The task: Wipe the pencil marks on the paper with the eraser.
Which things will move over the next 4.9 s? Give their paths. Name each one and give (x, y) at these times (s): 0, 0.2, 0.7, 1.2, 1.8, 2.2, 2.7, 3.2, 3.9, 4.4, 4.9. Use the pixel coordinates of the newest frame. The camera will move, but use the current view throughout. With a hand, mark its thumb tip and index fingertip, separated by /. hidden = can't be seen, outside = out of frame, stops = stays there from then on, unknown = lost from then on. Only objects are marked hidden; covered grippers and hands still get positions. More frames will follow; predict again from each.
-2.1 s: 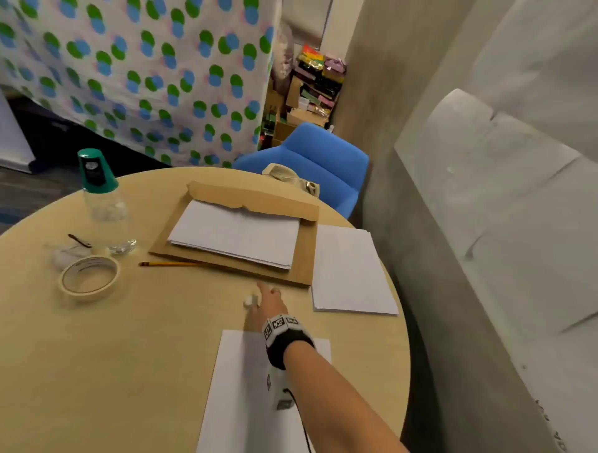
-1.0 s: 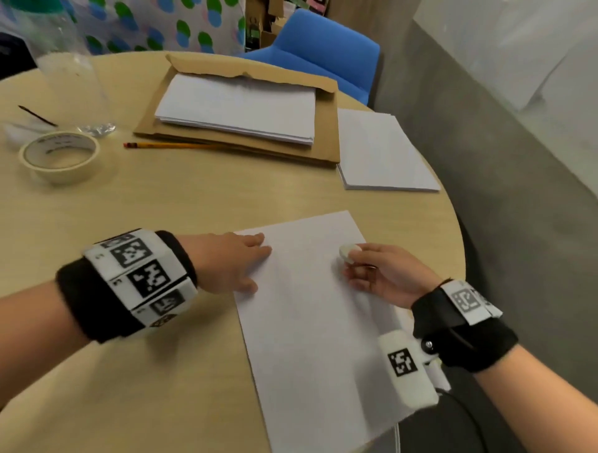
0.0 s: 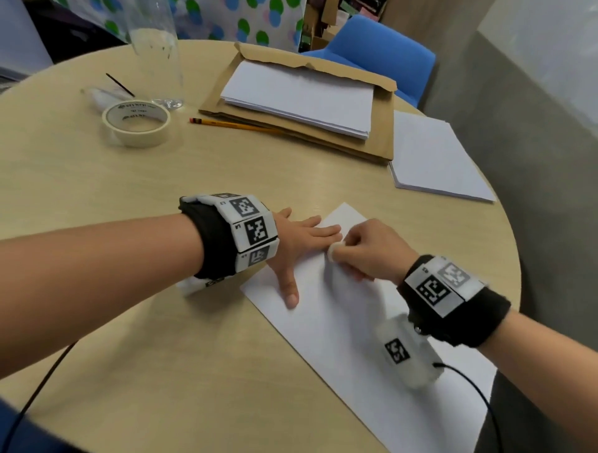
small white eraser: (335, 251) (307, 287) (338, 254) (318, 277) (323, 271) (331, 255) (321, 277) (318, 304) (351, 242) (341, 254) (331, 275)
left hand: (294, 306)/(343, 230) (294, 309)/(341, 231) (291, 310)/(341, 232) (291, 311)/(340, 232) (291, 312)/(342, 232) (292, 313)/(342, 232) (291, 310)/(341, 233) (292, 312)/(341, 234) (311, 299)/(343, 226) (309, 302)/(345, 226) (308, 303)/(346, 227)
right hand: (336, 251)/(344, 265) (306, 294)/(324, 308) (341, 252)/(353, 261) (318, 282)/(332, 289) (326, 269)/(339, 277) (329, 255)/(342, 261) (323, 283)/(330, 284) (323, 308)/(331, 304) (349, 244)/(355, 248) (334, 259)/(343, 266) (328, 275)/(339, 279)

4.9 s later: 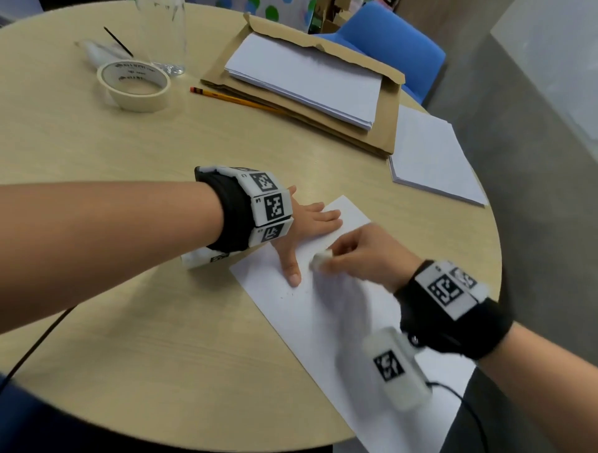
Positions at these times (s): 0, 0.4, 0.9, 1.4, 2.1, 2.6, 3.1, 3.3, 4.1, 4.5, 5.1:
small white eraser: (321, 261) (333, 263) (340, 237) (337, 270) (342, 239) (328, 267) (324, 297) (358, 263) (338, 258) (338, 269) (318, 293)
single white paper sheet: (355, 319) (355, 319) (355, 319) (355, 319) (355, 319) (355, 319) (355, 319) (356, 308) (358, 295) stops
left hand: (297, 286)/(341, 215) (295, 288)/(345, 221) (293, 288)/(346, 219) (293, 287)/(342, 220) (293, 289)/(346, 222) (292, 287)/(342, 220) (294, 287)/(341, 219) (302, 287)/(335, 215) (295, 314)/(335, 233) stops
right hand: (319, 260)/(329, 265) (331, 266)/(339, 265) (333, 238)/(336, 240) (332, 275)/(334, 269) (336, 240)/(338, 240) (325, 272)/(326, 270) (321, 304)/(321, 295) (351, 266)/(351, 268) (329, 262)/(336, 264) (329, 272)/(332, 272) (315, 297)/(320, 296)

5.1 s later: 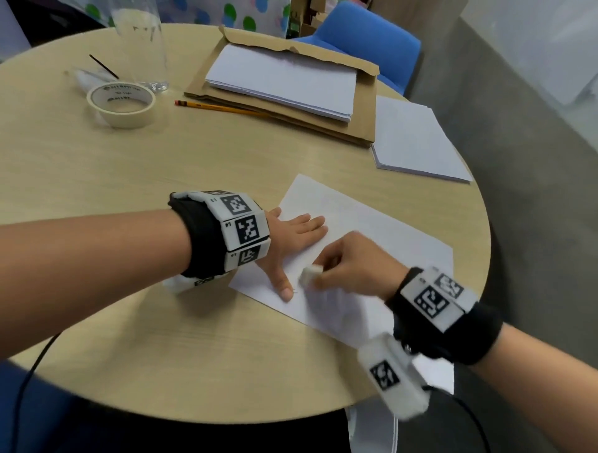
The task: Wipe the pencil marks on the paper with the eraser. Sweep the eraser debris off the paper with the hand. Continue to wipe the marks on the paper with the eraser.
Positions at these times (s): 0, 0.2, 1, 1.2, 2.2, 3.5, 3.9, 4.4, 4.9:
small white eraser: (311, 276) (334, 233) (339, 227) (381, 216) (407, 231) (411, 232) (401, 232) (299, 222) (296, 242)
left hand: (290, 301)/(324, 222) (290, 300)/(324, 218) (288, 299)/(326, 212) (294, 233)/(333, 188) (292, 266)/(300, 230) (305, 294)/(325, 252) (261, 234)/(267, 185) (265, 273)/(305, 210) (263, 275)/(300, 201)
right hand: (309, 280)/(313, 278) (327, 232)/(334, 236) (335, 228)/(341, 231) (385, 213)/(374, 214) (424, 236)/(393, 221) (430, 234)/(397, 221) (412, 226)/(385, 220) (294, 228)/(299, 227) (294, 247)/(301, 246)

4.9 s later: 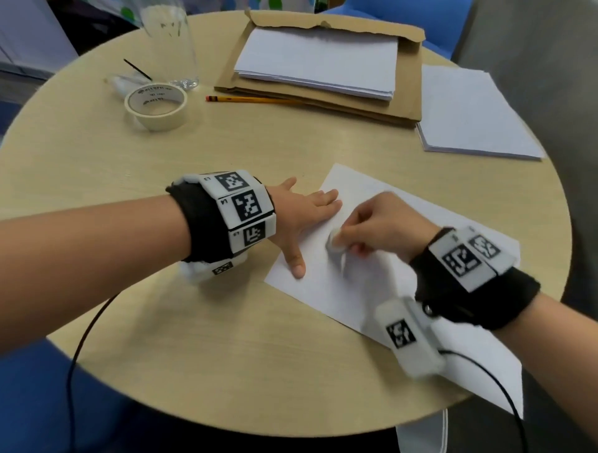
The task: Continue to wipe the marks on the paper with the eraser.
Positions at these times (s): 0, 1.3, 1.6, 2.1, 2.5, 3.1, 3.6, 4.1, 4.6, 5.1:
small white eraser: (336, 241) (456, 216) (457, 218) (454, 221) (453, 230) (379, 206) (374, 203) (357, 233) (355, 240) (369, 206)
single white paper sheet: (392, 275) (392, 275) (392, 275) (392, 275) (392, 275) (382, 319) (389, 316) stops
left hand: (303, 277)/(339, 195) (368, 345)/(397, 286) (304, 218)/(282, 173) (317, 219)/(308, 166) (347, 232)/(338, 191) (343, 252)/(366, 195) (338, 265)/(359, 187) stops
right hand: (335, 247)/(343, 246) (471, 213)/(439, 202) (477, 217)/(442, 204) (476, 222)/(438, 209) (477, 230)/(432, 213) (377, 211)/(376, 209) (368, 207)/(375, 206) (353, 239)/(361, 238) (352, 243)/(358, 241) (362, 211)/(367, 207)

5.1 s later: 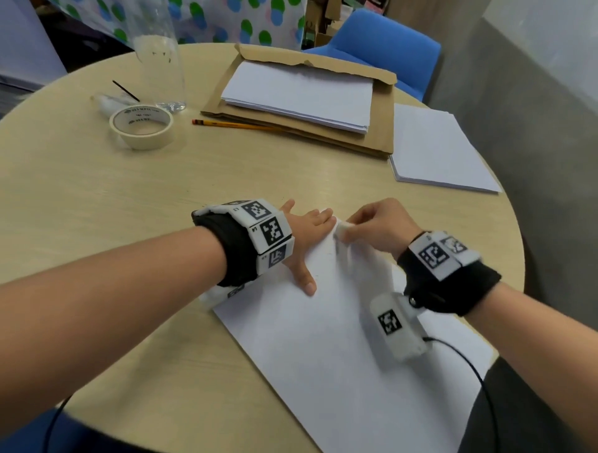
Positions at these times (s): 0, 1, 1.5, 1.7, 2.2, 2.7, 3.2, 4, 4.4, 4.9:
small white eraser: (343, 231) (338, 286) (345, 282) (350, 233) (351, 238) (359, 264) (360, 284) (362, 283) (364, 273) (367, 244)
left hand: (314, 291)/(335, 212) (314, 294)/(334, 212) (335, 292)/(341, 217) (335, 291)/(342, 216) (335, 292)/(344, 214) (337, 302)/(350, 218) (349, 301)/(355, 222) stops
right hand: (336, 235)/(341, 232) (333, 291)/(335, 287) (342, 291)/(344, 287) (344, 237)/(347, 235) (346, 244)/(350, 239) (354, 274)/(357, 269) (356, 295)/(359, 287) (359, 289)/(363, 283) (361, 279)/(368, 275) (363, 248)/(368, 245)

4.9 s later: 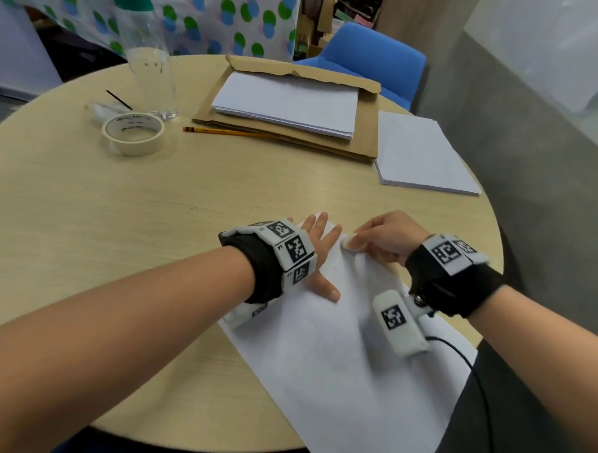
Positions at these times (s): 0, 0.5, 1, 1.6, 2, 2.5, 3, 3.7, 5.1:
small white eraser: (350, 243) (346, 236) (350, 246) (372, 240) (428, 272) (434, 276) (437, 276) (423, 271) (332, 241)
left hand: (335, 297)/(339, 222) (336, 298)/(332, 218) (336, 299)/(332, 219) (335, 269)/(334, 216) (354, 367)/(378, 316) (366, 321)/(372, 280) (335, 257)/(324, 220) (300, 238)/(306, 190) (296, 294)/(327, 229)
right hand: (346, 246)/(351, 243) (345, 237)/(349, 235) (346, 252)/(351, 247) (370, 243)/(368, 240) (417, 267)/(418, 261) (437, 277)/(427, 266) (434, 277)/(430, 268) (420, 269)/(417, 260) (325, 269)/(308, 267)

